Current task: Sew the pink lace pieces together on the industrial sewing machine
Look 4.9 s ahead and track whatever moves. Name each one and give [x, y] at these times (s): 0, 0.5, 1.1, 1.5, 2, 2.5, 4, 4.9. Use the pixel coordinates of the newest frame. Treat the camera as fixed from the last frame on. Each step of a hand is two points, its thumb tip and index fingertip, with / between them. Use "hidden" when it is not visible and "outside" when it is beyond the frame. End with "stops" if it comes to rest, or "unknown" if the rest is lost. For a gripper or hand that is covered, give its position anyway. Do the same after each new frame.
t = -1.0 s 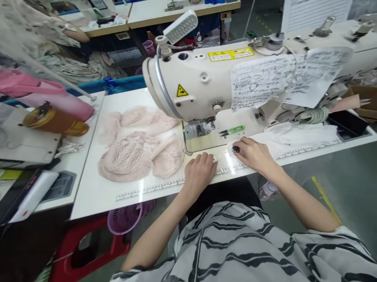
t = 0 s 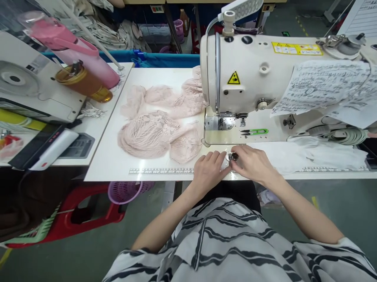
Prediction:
white cloth: [312, 157] [312, 157] [297, 150] [315, 151] stops
round metal bobbin case: [234, 157] [230, 156] [231, 156] [231, 156] [225, 168] [219, 182] stops
left hand: [231, 164]/[224, 154] [224, 165]/[218, 157] [222, 163]/[219, 156] [225, 164]/[225, 157] [216, 183]/[226, 173] [220, 182]/[218, 170] [219, 185]/[217, 177] [216, 185]/[218, 178]
right hand: [236, 159]/[233, 155] [232, 157]/[234, 154] [309, 145]/[305, 144] [343, 152]/[340, 146] [247, 179]/[242, 173] [222, 194]/[219, 170] [236, 180]/[233, 185] [229, 183]/[224, 166]

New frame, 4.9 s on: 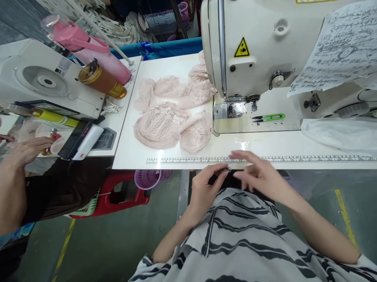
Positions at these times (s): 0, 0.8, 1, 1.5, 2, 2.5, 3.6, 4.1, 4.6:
round metal bobbin case: [226, 169] [227, 177] [231, 183] [228, 166] [223, 166] [221, 168] [222, 170] [232, 185] [230, 185]
left hand: [225, 173]/[228, 166] [229, 179]/[226, 169] [233, 186]/[237, 177] [225, 172]/[232, 162] [221, 172]/[227, 160] [221, 173]/[224, 161] [224, 173]/[222, 166] [233, 189]/[238, 173] [231, 190]/[233, 182]
right hand: [239, 171]/[233, 154] [231, 173]/[234, 178] [234, 167]/[236, 172] [233, 170]/[234, 177] [228, 170]/[231, 177] [228, 169]/[230, 176] [230, 166]/[232, 173] [233, 159]/[236, 165] [230, 171]/[233, 179]

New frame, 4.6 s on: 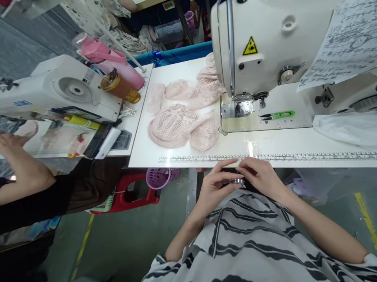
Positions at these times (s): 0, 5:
left hand: [240, 185]/[242, 178] [228, 127]/[230, 125]
right hand: [238, 168]/[242, 176] [176, 219]/[190, 216]

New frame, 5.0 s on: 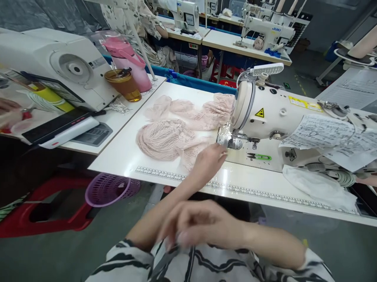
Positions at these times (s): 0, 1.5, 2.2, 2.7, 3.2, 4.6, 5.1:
green thread snips: [260, 157] [260, 157] [260, 157] [260, 157] [260, 157] [263, 147] [249, 144]
left hand: [224, 156]/[225, 154] [245, 166]/[235, 167] [245, 165]/[235, 168] [236, 153]/[232, 153] [231, 144]/[229, 146] [233, 115]/[234, 114] [236, 114]/[234, 112]
right hand: [178, 238]/[182, 240] [242, 141]/[242, 149] stops

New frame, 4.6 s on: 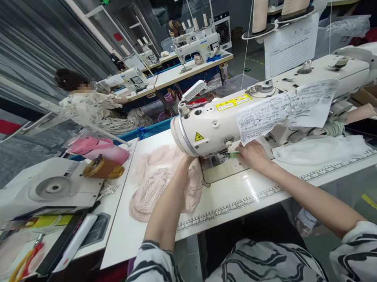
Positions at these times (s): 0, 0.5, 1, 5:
green thread snips: [234, 155] [224, 156] hidden hidden
pink lace piece: [193, 188] [193, 188] [191, 191] [206, 178]
left hand: [200, 137]/[202, 135] [201, 136]/[201, 133] [196, 189]/[199, 183] [229, 183]/[220, 165]
right hand: [239, 153]/[238, 155] [220, 155]/[222, 154] unknown

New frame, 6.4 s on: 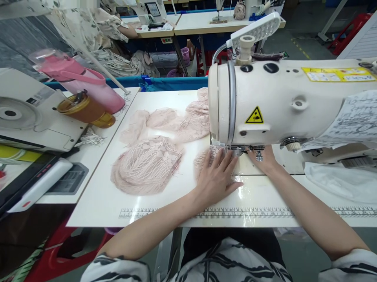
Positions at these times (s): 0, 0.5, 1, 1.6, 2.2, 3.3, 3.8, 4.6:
pink lace piece: [211, 165] [217, 163] [214, 174] [214, 164] [213, 165] [214, 161] [214, 160] [207, 153]
left hand: [242, 183]/[237, 157] [237, 191]/[234, 176] [205, 202]/[213, 198] [220, 175]/[222, 178] [223, 174]/[231, 163] [231, 180]/[230, 161] [228, 175]/[231, 160] [217, 172]/[224, 160]

